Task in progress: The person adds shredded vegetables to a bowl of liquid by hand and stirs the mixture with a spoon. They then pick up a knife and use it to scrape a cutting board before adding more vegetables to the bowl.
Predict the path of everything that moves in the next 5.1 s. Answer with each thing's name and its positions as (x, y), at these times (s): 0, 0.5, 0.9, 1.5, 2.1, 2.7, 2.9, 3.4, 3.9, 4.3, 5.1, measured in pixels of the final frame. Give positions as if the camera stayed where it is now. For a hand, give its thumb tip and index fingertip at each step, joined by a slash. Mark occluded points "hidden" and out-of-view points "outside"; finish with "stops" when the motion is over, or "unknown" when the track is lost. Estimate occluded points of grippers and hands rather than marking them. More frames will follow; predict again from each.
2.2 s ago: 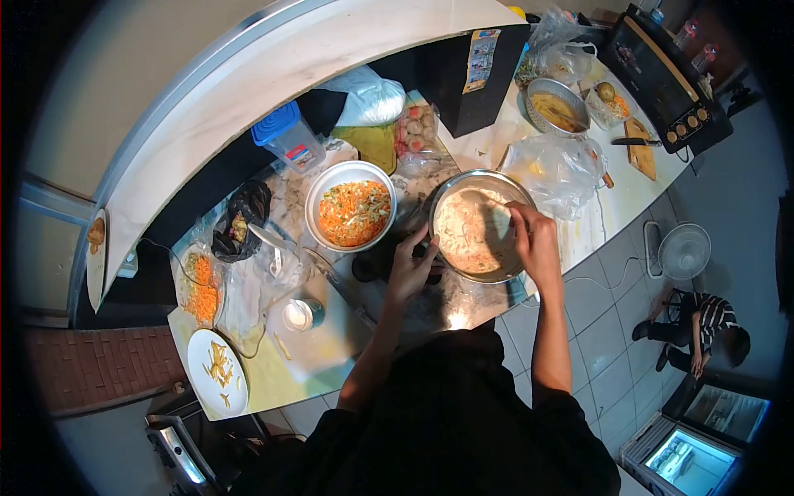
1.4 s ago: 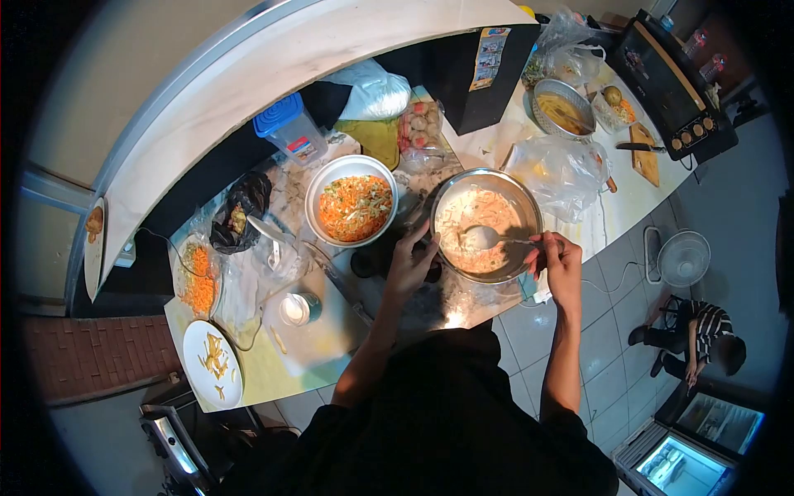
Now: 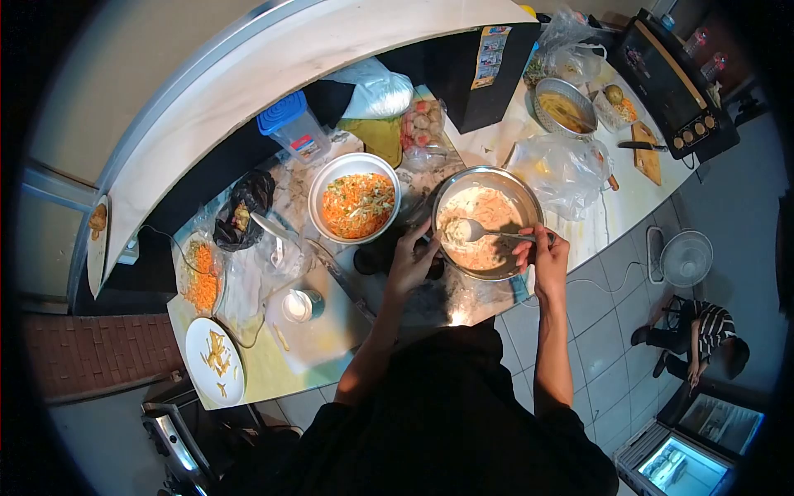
metal spoon: (491, 232) (522, 232) (497, 231) (520, 225) (487, 236) (524, 206) (528, 216) (488, 212) (497, 231) (483, 246) (538, 235)
right hand: (539, 221)/(522, 230) (567, 224)/(551, 233) (532, 228)/(521, 236) (552, 223)/(541, 227) (535, 224)/(518, 233) (564, 207)/(551, 207) (553, 214)/(547, 211) (513, 216)/(505, 213) (530, 232)/(519, 237) (528, 237)/(510, 246) (567, 245)/(557, 242)

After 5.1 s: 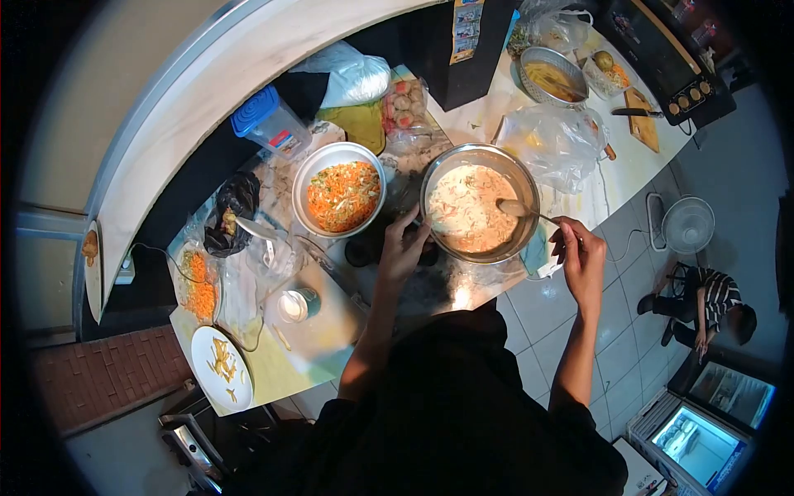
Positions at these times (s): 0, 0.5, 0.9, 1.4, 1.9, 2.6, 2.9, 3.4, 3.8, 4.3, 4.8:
metal spoon: (533, 213) (528, 218) (496, 233) (513, 203) (483, 227) (486, 228) (511, 214) (526, 190) (508, 201) (498, 231) (508, 220)
right hand: (565, 222)/(554, 220) (553, 214)/(546, 221) (529, 218)/(515, 229) (556, 200)/(540, 202) (515, 218)/(504, 227) (535, 223)/(515, 228) (560, 214)/(540, 217) (566, 201)/(550, 198) (541, 203)/(530, 202) (546, 223)/(526, 230) (554, 219)/(537, 221)

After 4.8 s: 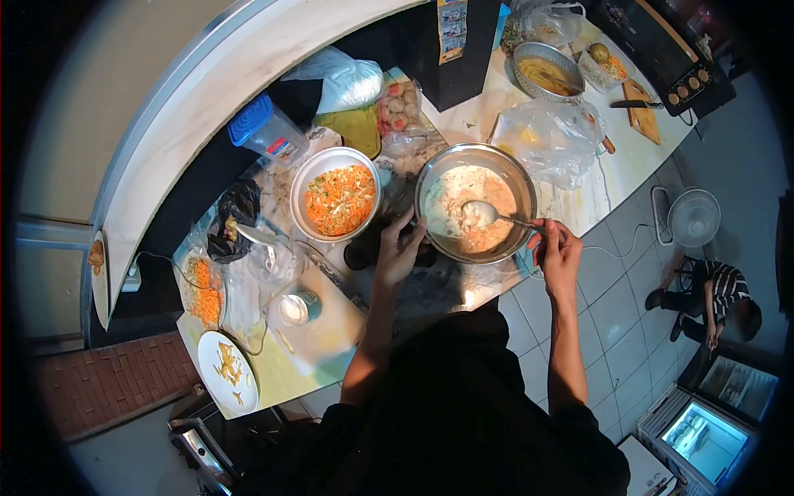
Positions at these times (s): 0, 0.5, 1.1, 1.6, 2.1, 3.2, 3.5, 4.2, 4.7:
metal spoon: (504, 218) (498, 226) (508, 221) (508, 220) (500, 210) (503, 214) (483, 204) (484, 231) (468, 219)
right hand: (550, 216)/(534, 218) (534, 220)/(521, 227) (556, 213)/(538, 220) (549, 216)/(534, 220) (538, 216)/(529, 215) (526, 216)/(523, 217) (502, 205)/(499, 203) (511, 223)/(508, 224) (486, 206)/(485, 206)

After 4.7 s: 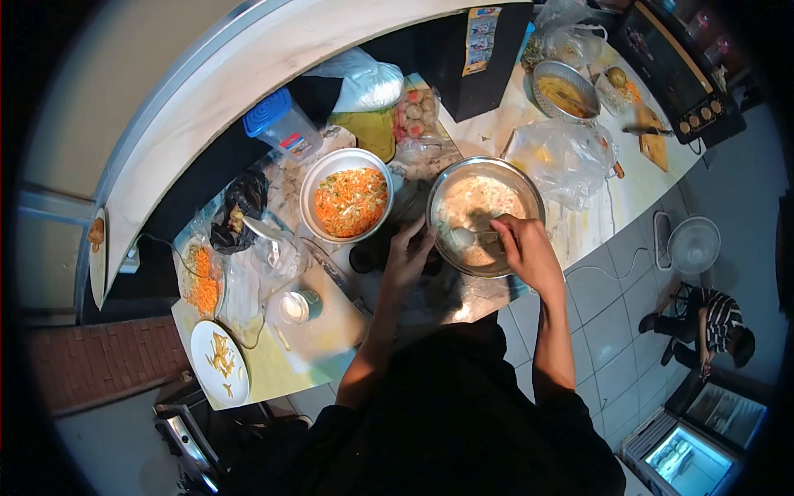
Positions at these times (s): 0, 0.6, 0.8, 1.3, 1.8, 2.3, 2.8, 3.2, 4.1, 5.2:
metal spoon: (479, 233) (515, 242) (475, 238) (505, 241) (503, 217) (463, 213) (478, 229) (505, 226) (471, 234) (474, 241)
steel pot of batter: (486, 217) (483, 218) (466, 221) (465, 221) (465, 221) (464, 219) (464, 217) stops
left hand: (436, 229)/(429, 206) (431, 230)/(423, 207) (409, 223)/(404, 198) (417, 237)/(400, 217) (415, 235)/(401, 216) (413, 235)/(403, 216) (415, 237)/(403, 212) (411, 225)/(400, 205) (406, 223)/(402, 204) (408, 225)/(405, 211)
right hand: (498, 222)/(496, 221) (543, 236)/(539, 254) (507, 231)/(500, 242) (531, 239)/(524, 243) (515, 214)/(512, 212) (484, 216)/(481, 213) (501, 231)/(497, 229) (525, 229)/(519, 226) (494, 228)/(490, 227) (498, 233)/(495, 233)

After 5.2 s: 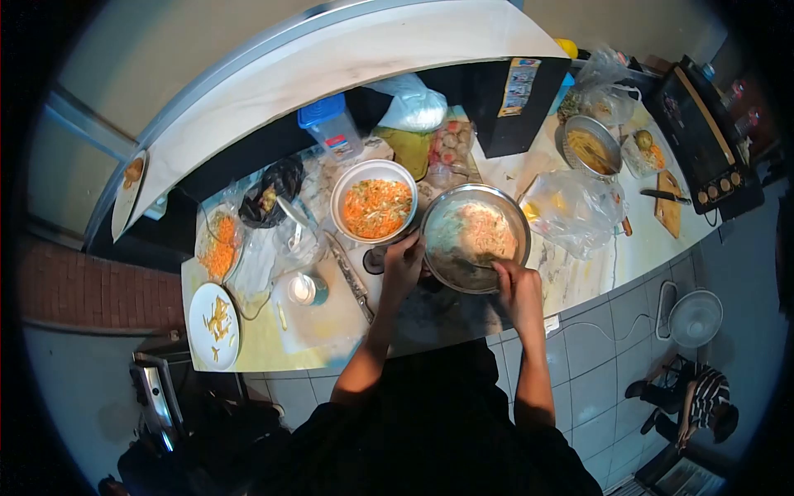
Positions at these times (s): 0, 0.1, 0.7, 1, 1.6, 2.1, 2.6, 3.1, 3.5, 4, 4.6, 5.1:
metal spoon: (478, 264) (470, 251) (494, 260) (503, 265) (506, 254) stops
small blue-grey cloth: (504, 312) (504, 312) (504, 312) (504, 312) (504, 312) (458, 318) (466, 307) (463, 304) (490, 309) (467, 304) stops
left hand: (423, 239)/(424, 226) (423, 239)/(425, 227) (427, 260)/(421, 245) (428, 252)/(426, 236) (421, 261)/(424, 239) (441, 287)/(455, 276) (463, 307)/(470, 306) (460, 311)/(465, 311) (461, 313)/(459, 308) (443, 316)/(442, 300) (375, 355)/(362, 341) (316, 296)/(288, 277)
right hand: (500, 261)/(498, 260) (490, 247)/(490, 246) (527, 246)/(519, 257) (530, 255)/(523, 269) (553, 289)/(561, 271) (473, 311)/(465, 298) (468, 301)/(466, 288) (464, 314)/(463, 296) (500, 329)/(502, 314) (471, 339)/(469, 329) (424, 343)/(419, 337) (363, 316)/(364, 298)

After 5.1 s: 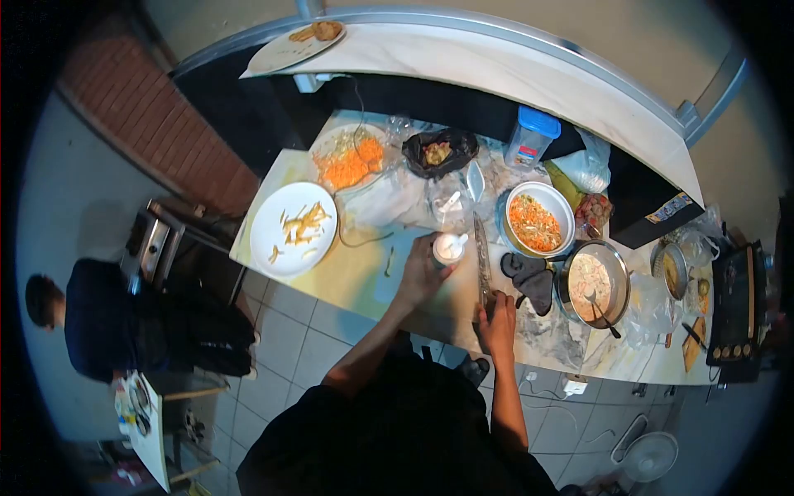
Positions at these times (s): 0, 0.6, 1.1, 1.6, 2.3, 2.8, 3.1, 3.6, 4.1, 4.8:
small blue jar with white scoop: (447, 249) (458, 224) (470, 195) (489, 184) stops
long kitchen knife: (483, 264) (486, 259) (484, 255) (488, 257) (493, 268) (491, 270) (492, 265) (491, 264) (496, 249) (514, 260)
translucent white cutting board: (442, 275) (442, 275) (442, 275) (442, 275) (442, 275) (442, 275) (440, 271) (439, 271) (442, 260) (454, 253)
left hand: (456, 265)/(441, 232) (465, 234)/(460, 202) (481, 205)/(474, 178) (499, 195)/(491, 162) (465, 255)/(466, 241) (473, 282)/(474, 257) (461, 305)/(478, 263) (452, 316)/(477, 264) (456, 303)/(478, 255) (476, 273)/(488, 243)
right hand: (483, 304)/(494, 289) (485, 297)/(493, 287) (482, 294)/(494, 284) (488, 294)/(497, 287) (490, 298)/(496, 302) (490, 298)/(493, 303) (488, 294)/(491, 301) (487, 289)/(496, 295) (493, 276)/(500, 280) (506, 292)/(509, 295)

